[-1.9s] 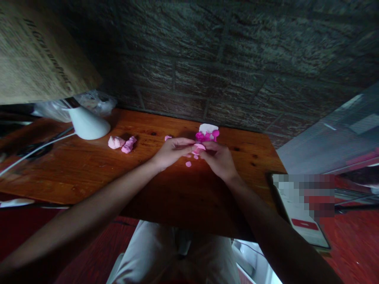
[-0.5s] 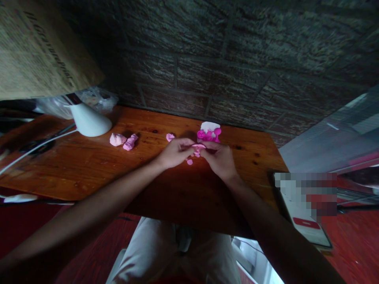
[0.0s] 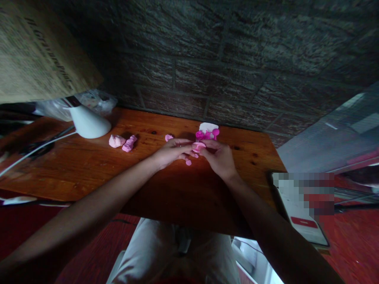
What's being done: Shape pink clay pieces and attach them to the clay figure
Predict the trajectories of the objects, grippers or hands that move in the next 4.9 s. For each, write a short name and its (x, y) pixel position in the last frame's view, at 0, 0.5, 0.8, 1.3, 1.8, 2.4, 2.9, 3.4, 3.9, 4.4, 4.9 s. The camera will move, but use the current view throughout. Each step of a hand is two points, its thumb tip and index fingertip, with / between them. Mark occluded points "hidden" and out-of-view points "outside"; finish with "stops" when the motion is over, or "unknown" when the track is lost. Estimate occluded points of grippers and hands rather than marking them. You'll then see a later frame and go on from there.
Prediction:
thin cupped pink clay piece: (199, 147) (199, 145) (197, 139) (202, 139) (204, 135) (198, 138) (197, 142) stops
left hand: (199, 147)/(199, 148) (198, 143)/(199, 145) (195, 139)/(195, 137) (199, 149)/(203, 136) (198, 146)/(203, 130) (195, 143)/(194, 137) (195, 145)/(197, 140) (195, 144)/(195, 139) (194, 143)/(193, 133) (193, 140)/(192, 134) (193, 137)/(192, 132)
right hand: (198, 147)/(196, 143) (198, 145)/(198, 141) (201, 142)/(200, 141) (203, 139)/(206, 131) (205, 140)/(209, 136) (201, 142)/(204, 129) (198, 145)/(200, 133) (199, 143)/(202, 130) (198, 144)/(200, 134) stops

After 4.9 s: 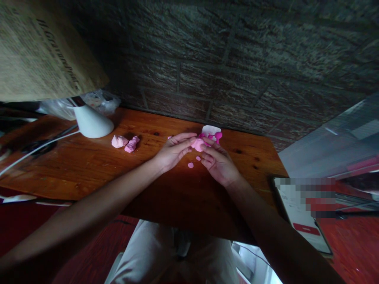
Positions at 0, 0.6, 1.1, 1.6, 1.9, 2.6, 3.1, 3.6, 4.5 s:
thin cupped pink clay piece: (198, 144) (197, 144) (200, 147) (199, 151) (200, 152) (198, 150) (197, 151) stops
left hand: (197, 141)/(196, 136) (195, 142)/(195, 140) (200, 147)/(200, 146) (198, 147)/(200, 146) (199, 149)/(201, 147) (196, 147)/(198, 149) (196, 153)/(199, 152) (197, 152)/(197, 153) (198, 154)/(198, 155)
right hand: (201, 147)/(204, 137) (201, 143)/(200, 146) (203, 146)/(201, 142) (203, 148)/(200, 147) (202, 149)/(199, 147) (202, 149)/(199, 149) (200, 152)/(196, 151) (199, 151)/(198, 147) (201, 150)/(199, 149)

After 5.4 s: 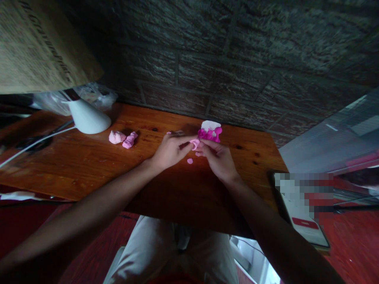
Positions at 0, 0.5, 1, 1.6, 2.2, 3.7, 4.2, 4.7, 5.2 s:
thin cupped pink clay piece: (195, 144) (195, 144) (194, 145) (192, 143) (200, 149) (197, 152) (197, 151) (199, 147) (198, 143)
left hand: (196, 144)/(200, 138) (195, 143)/(201, 137) (193, 142)/(195, 144) (193, 144)/(190, 157) (198, 157)/(201, 153) (195, 159)/(193, 163) (194, 157)/(196, 153) (195, 152)/(194, 146) (196, 145)/(198, 145)
right hand: (198, 143)/(194, 140) (200, 143)/(197, 140) (198, 142)/(196, 143) (195, 143)/(195, 140) (200, 143)/(195, 146) (194, 148)/(190, 154) (196, 145)/(193, 150) (199, 142)/(194, 144) (202, 143)/(198, 140)

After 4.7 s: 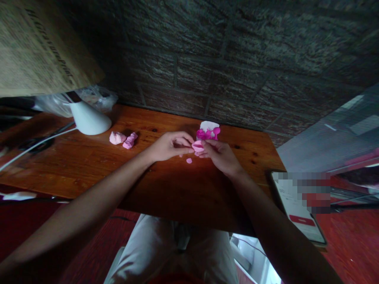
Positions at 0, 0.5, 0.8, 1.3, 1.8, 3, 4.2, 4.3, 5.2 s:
left hand: (194, 151)/(194, 145) (196, 144)/(197, 144) (194, 145)/(195, 144) (197, 143)/(194, 138) (193, 144)/(197, 143) (191, 146)/(193, 149) (193, 142)/(201, 138) (194, 143)/(201, 141) (195, 144)/(199, 143)

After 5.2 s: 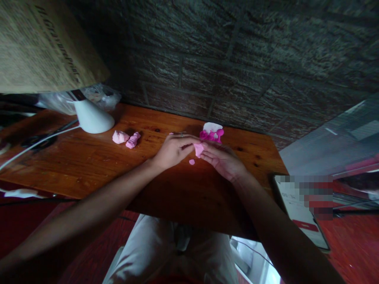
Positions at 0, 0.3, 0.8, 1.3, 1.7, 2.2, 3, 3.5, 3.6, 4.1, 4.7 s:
thin cupped pink clay piece: (198, 148) (200, 149) (201, 147) (205, 144) (205, 145) (203, 143) (202, 145) (202, 145) (202, 145) (202, 145) (200, 141)

